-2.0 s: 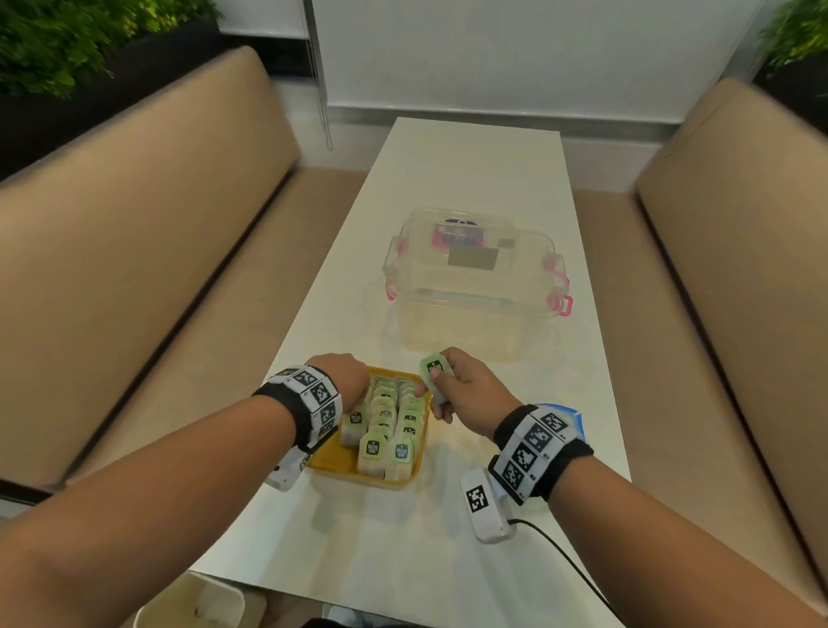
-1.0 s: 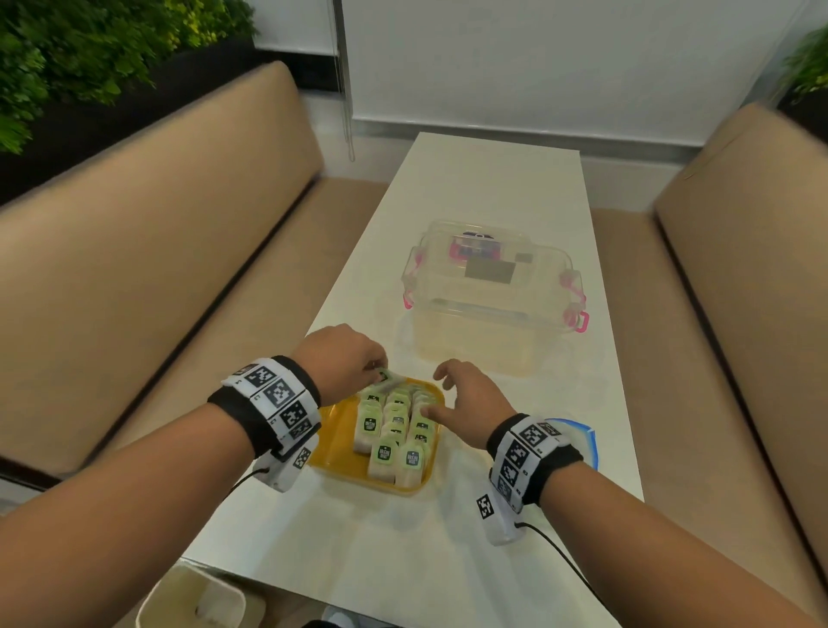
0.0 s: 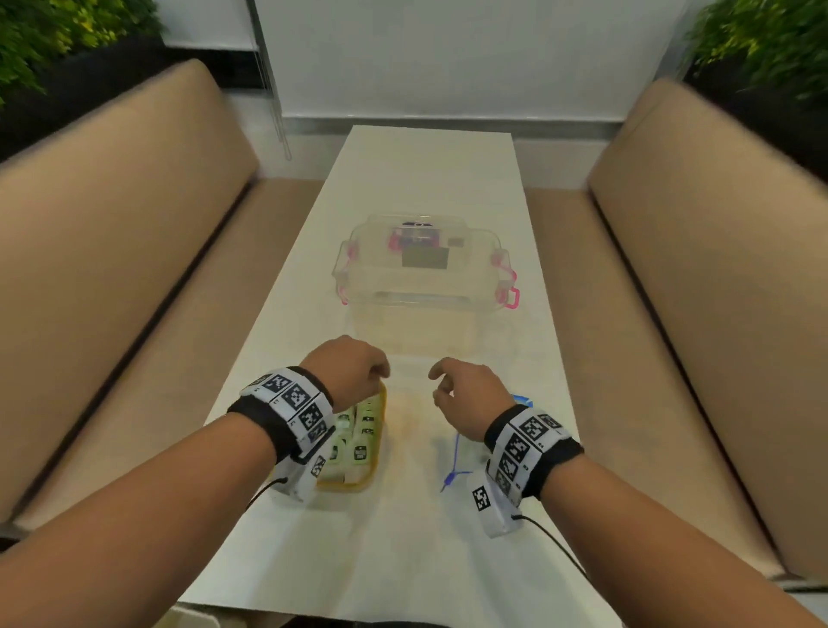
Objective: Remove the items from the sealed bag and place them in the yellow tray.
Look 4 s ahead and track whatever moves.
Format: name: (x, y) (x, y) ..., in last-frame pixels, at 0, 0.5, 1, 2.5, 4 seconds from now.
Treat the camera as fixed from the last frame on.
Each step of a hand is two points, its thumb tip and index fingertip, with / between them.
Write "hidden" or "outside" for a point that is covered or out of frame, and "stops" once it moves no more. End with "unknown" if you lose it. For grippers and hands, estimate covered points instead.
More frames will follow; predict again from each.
clear zip bag with blue seal: (481, 447) (535, 455) (541, 458) (500, 418) (500, 418)
pale green tea bag: hidden hidden hidden (546, 409) (293, 447)
left hand: (381, 381)/(387, 374) (472, 444)/(482, 415) (474, 438)/(486, 410) (524, 392)/(526, 384) (289, 434)/(296, 428)
right hand: (440, 388)/(432, 376) (519, 473)/(524, 448) (528, 458)/(520, 407) (511, 420)/(505, 414) (355, 379)/(365, 376)

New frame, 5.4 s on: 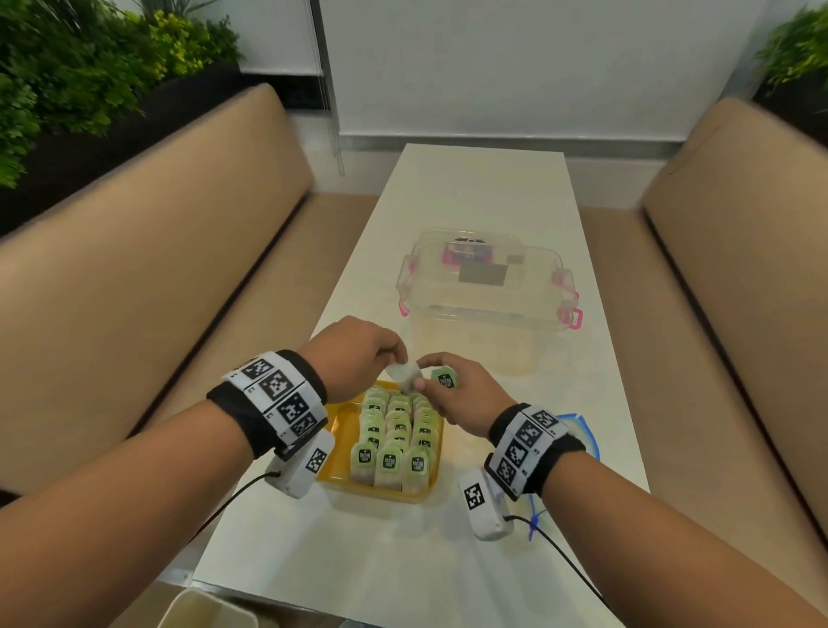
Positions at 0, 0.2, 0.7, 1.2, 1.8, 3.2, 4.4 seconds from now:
clear zip bag with blue seal: (578, 440) (578, 440) (578, 440) (578, 440) (578, 440) (578, 440) (578, 475)
pale green tea bag: (404, 373) (395, 382) (380, 391) (361, 463) stops
pale green tea bag: (444, 378) (432, 382) (434, 374) (433, 381) (408, 379) hidden (366, 395)
left hand: (392, 351)/(405, 355) (390, 371)/(400, 360) (379, 383)/(376, 385) (357, 452)/(363, 444) (407, 373)/(401, 368) (438, 349)/(420, 360) (557, 441)/(556, 439)
right hand: (413, 376)/(417, 364) (393, 402)/(402, 376) (418, 378)/(422, 374) (431, 385)/(434, 388) (410, 391)/(413, 400) (509, 408)/(496, 377) (568, 495)/(577, 448)

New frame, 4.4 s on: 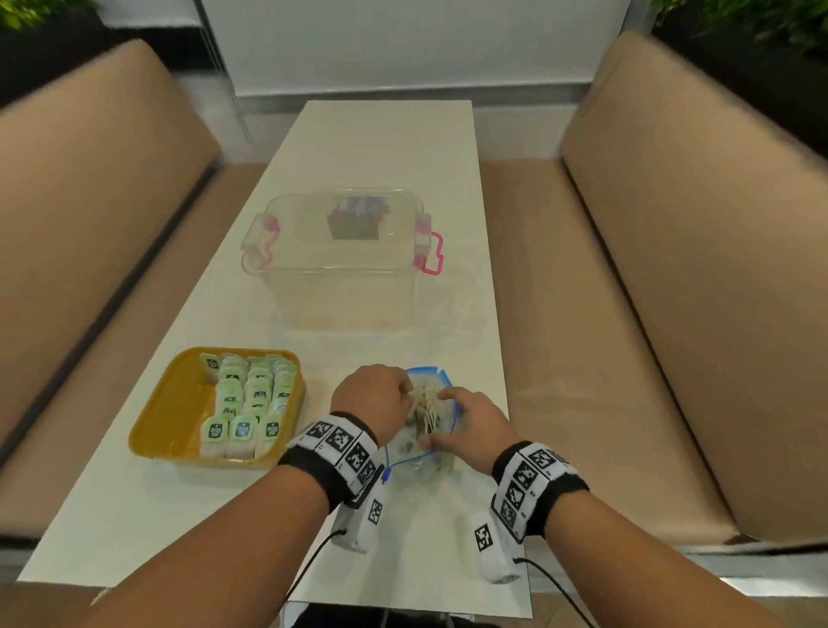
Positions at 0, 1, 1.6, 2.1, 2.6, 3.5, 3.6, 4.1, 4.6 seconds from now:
clear zip bag with blue seal: (423, 420) (390, 417) stops
pale green tea bag: hidden (424, 376) (369, 373) (249, 340) (169, 376) (131, 390) (131, 390) (131, 390) hidden
pale green tea bag: hidden (435, 379) (409, 371) (310, 339) (258, 339) (231, 351) (207, 354) (183, 357) (201, 384)
left hand: (408, 389)/(410, 387) (410, 367)/(425, 362) (370, 354)/(364, 358) (254, 321)/(258, 320) (162, 355)/(172, 361) (207, 369)/(209, 346) (209, 358)/(210, 343) (174, 349)/(172, 347) (182, 370)/(188, 372)
right hand: (420, 440)/(438, 393) (421, 385)/(422, 380) (384, 381)/(399, 381) (287, 344)/(290, 345) (268, 344)/(267, 348) (238, 355)/(241, 363) (219, 359)/(225, 368) (241, 363)/(267, 351) (288, 398)/(296, 364)

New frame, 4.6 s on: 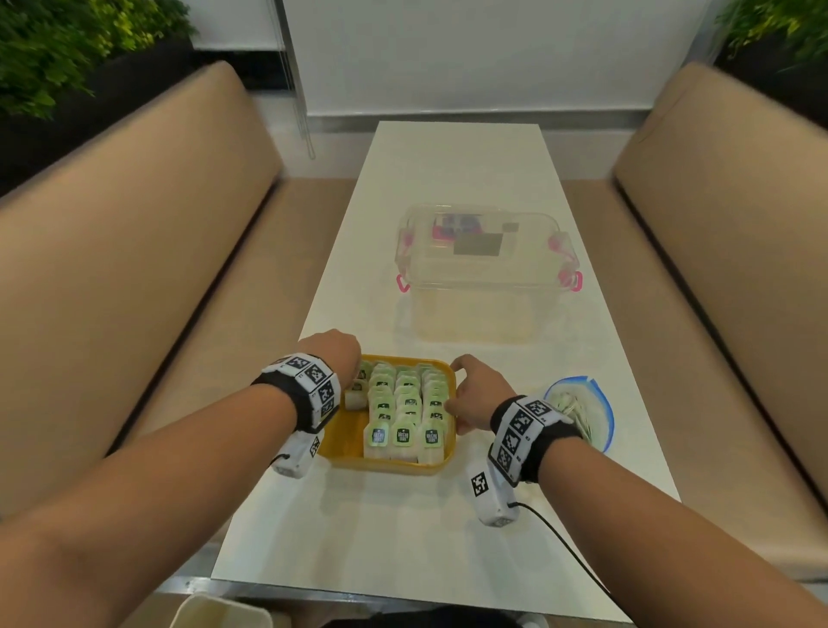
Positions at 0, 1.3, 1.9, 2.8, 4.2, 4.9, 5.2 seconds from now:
clear zip bag with blue seal: (580, 414) (582, 426) (578, 421) (573, 389) stops
pale green tea bag: hidden hidden hidden (611, 364) (401, 327) (356, 391) (356, 390)
pale green tea bag: hidden hidden hidden hidden (437, 332) (426, 345) (412, 349)
left hand: (339, 375)/(342, 378) (583, 457)/(559, 392) (554, 392)/(555, 390) (598, 354)/(589, 360) (391, 315)/(395, 318) (344, 376)/(352, 377) (389, 367)/(383, 350)
right hand: (449, 406)/(450, 372) (602, 442)/(583, 386) (581, 419)/(581, 369) (581, 396)/(581, 367) (405, 335)/(406, 345) (424, 348)/(426, 352) (413, 352)/(418, 359)

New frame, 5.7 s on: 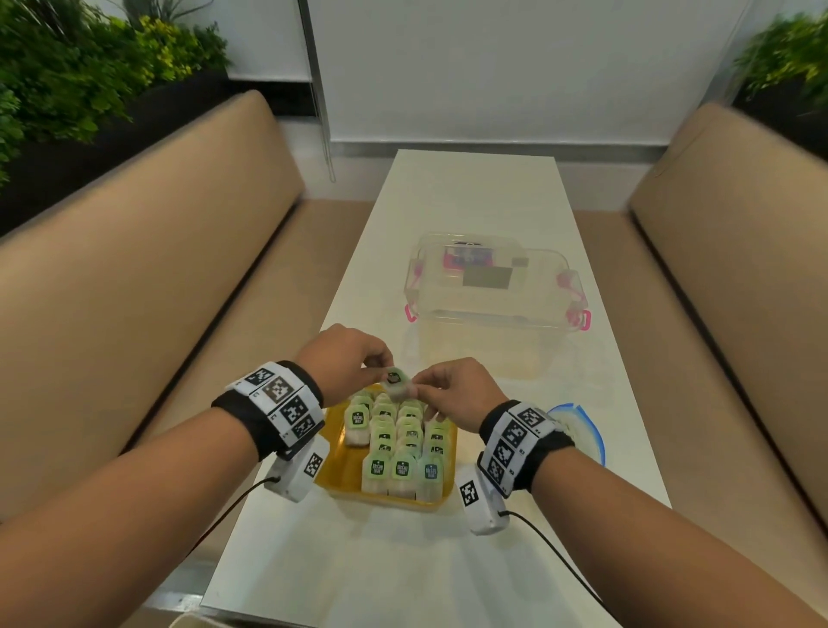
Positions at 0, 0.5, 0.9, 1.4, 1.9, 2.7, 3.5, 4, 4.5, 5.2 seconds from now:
clear zip bag with blue seal: (576, 435) (576, 435) (576, 435) (580, 464) (572, 456) (587, 450) (587, 435) stops
pale green tea bag: (396, 382) (353, 435) (356, 435) (356, 435) (356, 435) (356, 435) (356, 435) (356, 435) (356, 435) hidden
pale green tea bag: hidden hidden hidden hidden hidden (581, 425) (560, 387) (470, 379) (389, 388) (356, 446)
pale green tea bag: hidden hidden hidden hidden hidden hidden (550, 383) (492, 372) (449, 354) (429, 378)
left hand: (388, 370)/(388, 369) (343, 416)/(345, 419) (378, 395)/(376, 384) (558, 454)/(558, 425) (526, 458)/(529, 419) (561, 418)/(562, 414) (544, 382)/(542, 358) (458, 364)/(455, 366) (375, 380)/(376, 376) (349, 426)/(350, 425)
right hand: (410, 389)/(412, 393) (445, 425)/(451, 400) (475, 404)/(476, 389) (583, 455)/(585, 441) (611, 461)/(575, 434) (580, 464)/(577, 429) (539, 401)/(525, 385) (463, 383)/(471, 387) (435, 369)/(441, 353) (434, 391)/(437, 401)

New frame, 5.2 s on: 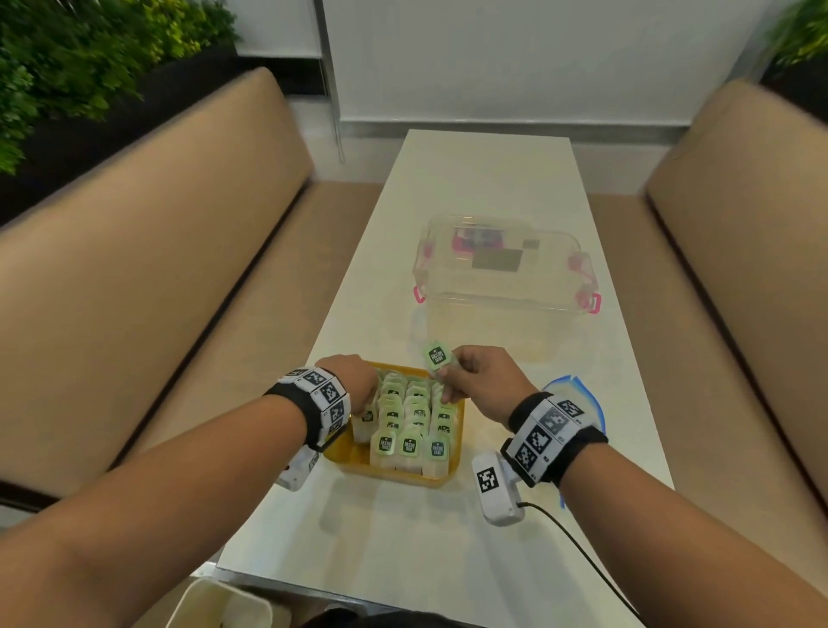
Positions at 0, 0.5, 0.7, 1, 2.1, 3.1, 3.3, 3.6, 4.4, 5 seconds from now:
clear zip bag with blue seal: (576, 407) (576, 407) (576, 407) (576, 407) (576, 407) (596, 422) (591, 430) (588, 438) (589, 427) (593, 427)
pale green tea bag: (437, 357) (419, 359) (415, 360) (363, 420) hidden (374, 421) stops
pale green tea bag: hidden hidden hidden hidden hidden hidden hidden hidden (573, 419) (627, 394)
left hand: (357, 403)/(359, 403) (426, 375)/(424, 354) (415, 360)/(418, 357) (361, 419)/(360, 405) (360, 435)/(359, 408) (560, 438)/(548, 389) (547, 441)/(542, 411) (563, 455)/(536, 414) (562, 410)/(573, 405) (618, 382)/(615, 377)
right hand: (442, 370)/(445, 380) (421, 367)/(424, 379) (416, 368)/(420, 378) (446, 377)/(454, 368) (459, 398)/(460, 370) (608, 436)/(586, 396) (620, 434)/(586, 412) (599, 462)/(580, 408) (600, 427)/(580, 405) (620, 398)/(631, 416)

